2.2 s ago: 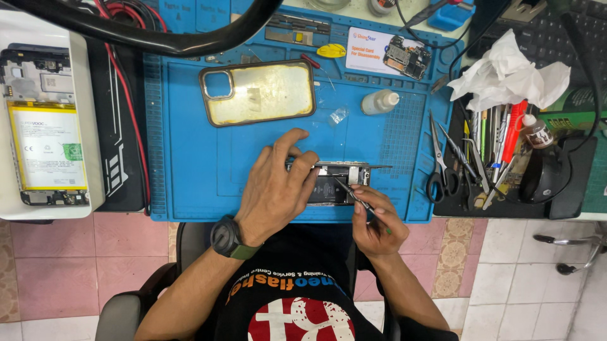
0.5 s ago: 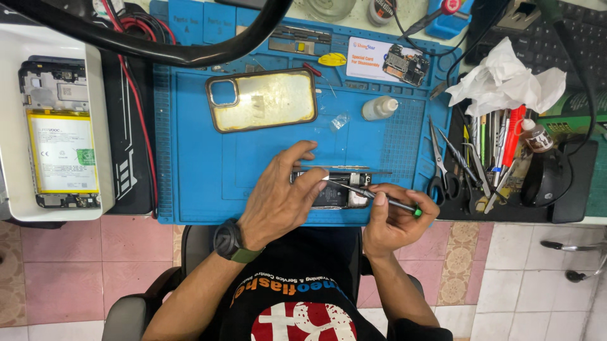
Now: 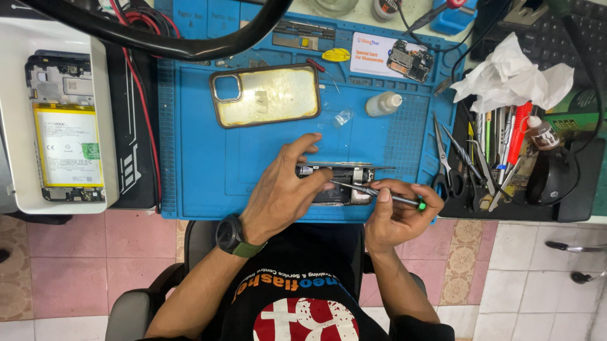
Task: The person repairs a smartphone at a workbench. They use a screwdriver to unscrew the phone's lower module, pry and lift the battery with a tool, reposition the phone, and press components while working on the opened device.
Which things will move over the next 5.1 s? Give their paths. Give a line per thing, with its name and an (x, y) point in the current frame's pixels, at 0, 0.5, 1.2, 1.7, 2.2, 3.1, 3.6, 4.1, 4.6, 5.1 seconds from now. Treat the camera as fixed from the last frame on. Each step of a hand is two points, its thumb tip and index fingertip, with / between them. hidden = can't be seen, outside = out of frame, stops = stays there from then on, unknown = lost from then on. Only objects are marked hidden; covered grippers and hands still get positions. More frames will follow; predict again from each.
precision screwdriver with green cap: (379, 194) (379, 195) (378, 196) (379, 196) (372, 202) (362, 201) (358, 198) (357, 197) (357, 197) (359, 189)
left hand: (331, 191)/(327, 176) (331, 190)/(324, 178) (328, 187)/(322, 177) (328, 187)/(322, 177) (316, 180)/(326, 170) (317, 179)/(324, 172) (319, 179)/(323, 171) (321, 183)/(328, 169) (321, 181)/(326, 170) (318, 178)/(326, 168)
right hand: (385, 188)/(416, 186) (386, 188)/(415, 187) (385, 189)/(414, 188) (384, 190)/(413, 188) (366, 197)/(397, 201) (354, 197)/(378, 202) (352, 197)/(369, 202) (351, 197)/(369, 204) (352, 197)/(368, 202) (353, 194)/(361, 170)

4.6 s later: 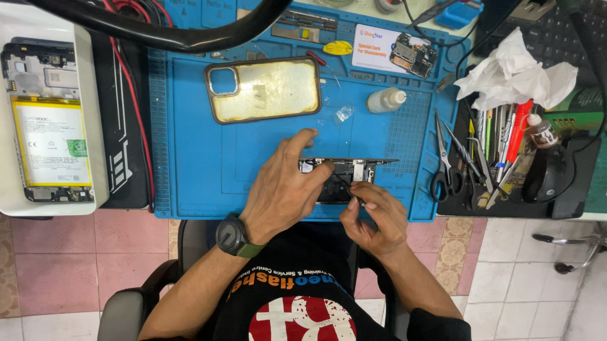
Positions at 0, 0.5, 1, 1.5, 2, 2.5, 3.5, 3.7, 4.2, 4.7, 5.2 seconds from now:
precision screwdriver with green cap: (358, 196) (361, 188) hidden hidden hidden hidden (403, 138) (400, 139) (401, 192) (388, 188) (389, 189)
left hand: (320, 179)/(326, 168) (318, 176)/(326, 166) (316, 177)/(325, 168) (316, 178)/(326, 168) (314, 178)/(325, 167) (317, 177)/(326, 167) (322, 188)/(314, 185) (322, 185)/(318, 179) (331, 196)/(323, 177) (330, 189)/(322, 179) (329, 188)/(322, 179)
right hand: (352, 195)/(370, 201) (354, 192)/(364, 169) (345, 182)/(351, 144) (341, 184)/(344, 139) (343, 182)/(352, 144) (347, 180)/(354, 142) (406, 137)/(425, 115) (401, 137)/(419, 114) (411, 188)/(443, 172) (394, 185)/(423, 168) (393, 185)/(421, 167)

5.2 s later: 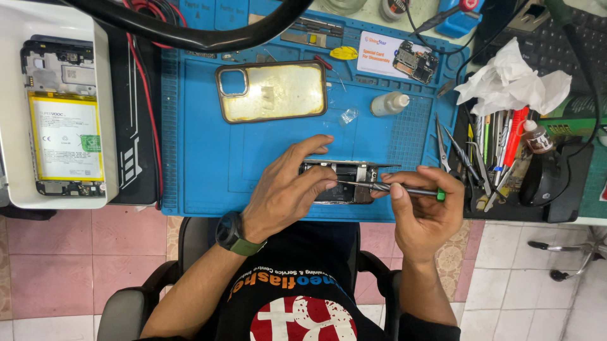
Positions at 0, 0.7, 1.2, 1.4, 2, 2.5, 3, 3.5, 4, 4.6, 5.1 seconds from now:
precision screwdriver with green cap: (393, 189) (393, 189) (370, 192) (367, 189) (357, 190) hidden hidden hidden hidden hidden (461, 269)
left hand: (334, 187)/(328, 178) (335, 189)/(328, 177) (303, 179)/(327, 169) (303, 178)/(325, 167) (301, 179)/(321, 170) (305, 176)/(317, 171) (304, 169)/(309, 164) (306, 165)/(321, 147) stops
right hand: (397, 184)/(424, 167) (396, 184)/(424, 168) (366, 190)/(388, 178) (364, 188)/(386, 175) (350, 190)/(365, 184) (338, 186)/(336, 154) (338, 185)/(330, 150) (337, 184)/(329, 148) (338, 183)/(333, 148) (340, 180)/(332, 147) (450, 224)/(459, 217)

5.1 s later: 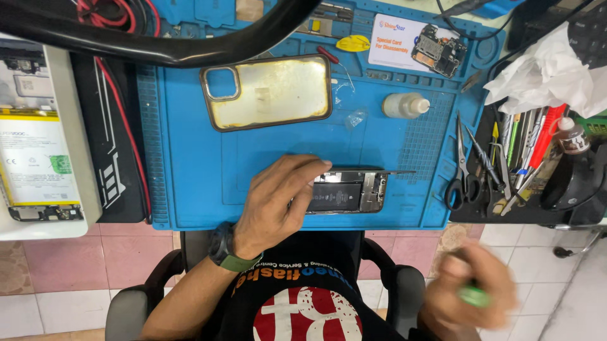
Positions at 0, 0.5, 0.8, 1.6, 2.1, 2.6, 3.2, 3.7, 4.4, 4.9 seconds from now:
opened black smartphone: (341, 190) (343, 187) (341, 185) (342, 185) (339, 189) (341, 194) (333, 195) (395, 243) outside (472, 337)
precision screwdriver with green cap: (471, 295) (336, 218) (343, 219) (337, 215) (461, 186) (452, 198) stops
left hand: (306, 182)/(324, 164) (307, 181)/(323, 164) (309, 180)/(323, 164) (308, 177)/(324, 158) (310, 171)/(311, 154) (307, 176)/(299, 161) (290, 180)/(286, 170) (312, 291)/(292, 288) outside outside
right hand: (463, 250)/(474, 241) (330, 211)/(332, 182) (337, 208)/(337, 180) (335, 209)/(328, 183) (455, 178)/(475, 160) (367, 246)/(408, 210) (344, 222)/(387, 182) (415, 251)/(488, 193) outside/(574, 259) outside/(577, 259)

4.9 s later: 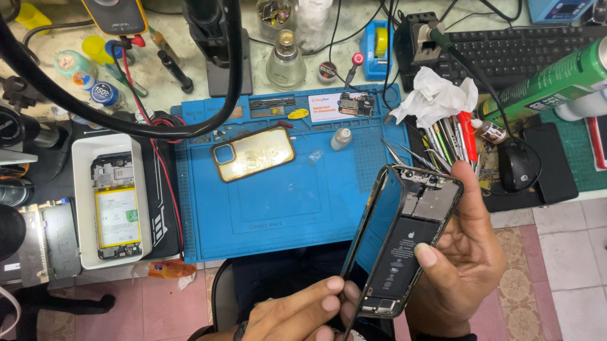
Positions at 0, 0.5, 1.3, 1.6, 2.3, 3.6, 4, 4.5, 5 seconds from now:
opened black smartphone: (403, 242) (388, 227) (324, 206) (322, 203) (320, 199) (326, 203) (320, 204) stops
precision screwdriver with green cap: (416, 192) (416, 192) (416, 192) (416, 192) (452, 193) (338, 192) (309, 186) hidden hidden
left hand: (328, 314)/(326, 293) (333, 282)/(319, 279) (292, 195)/(295, 191) (294, 196)/(296, 185) (303, 209)/(308, 175) (305, 216)/(315, 180) (303, 216)/(311, 179) (302, 212)/(308, 177) (303, 210)/(308, 178)
right hand: (419, 243)/(459, 173) (407, 231)/(460, 169) (331, 242)/(334, 227) (388, 226)/(384, 222) (451, 188)/(473, 188) (344, 200)/(353, 169) (330, 204)/(321, 186) (319, 210)/(313, 187) (313, 207)/(318, 192)

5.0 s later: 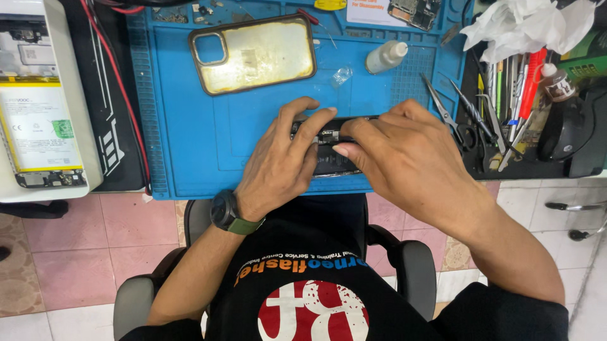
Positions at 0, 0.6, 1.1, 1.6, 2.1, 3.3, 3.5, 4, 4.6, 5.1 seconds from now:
opened black smartphone: (336, 150) (340, 145) (340, 139) stops
precision screwdriver with green cap: hidden (354, 147) (432, 164) (399, 161) (394, 158) (421, 148) (416, 145) (426, 153) (441, 164) (370, 130)
left hand: (311, 148)/(331, 109) (312, 146)/(331, 108) (315, 151)/(333, 112) (317, 157)/(336, 120) (316, 152)/(334, 119) (315, 139)/(327, 105) (317, 136)/(326, 105) (316, 144)/(329, 104) stops
right hand: (335, 152)/(345, 132) (365, 162)/(359, 146) (457, 178)/(460, 173) (421, 168)/(422, 168) (411, 164)/(414, 163) (426, 168)/(434, 148) (419, 176)/(421, 131) (429, 194)/(421, 136) (465, 192)/(470, 173) (392, 155)/(386, 134)

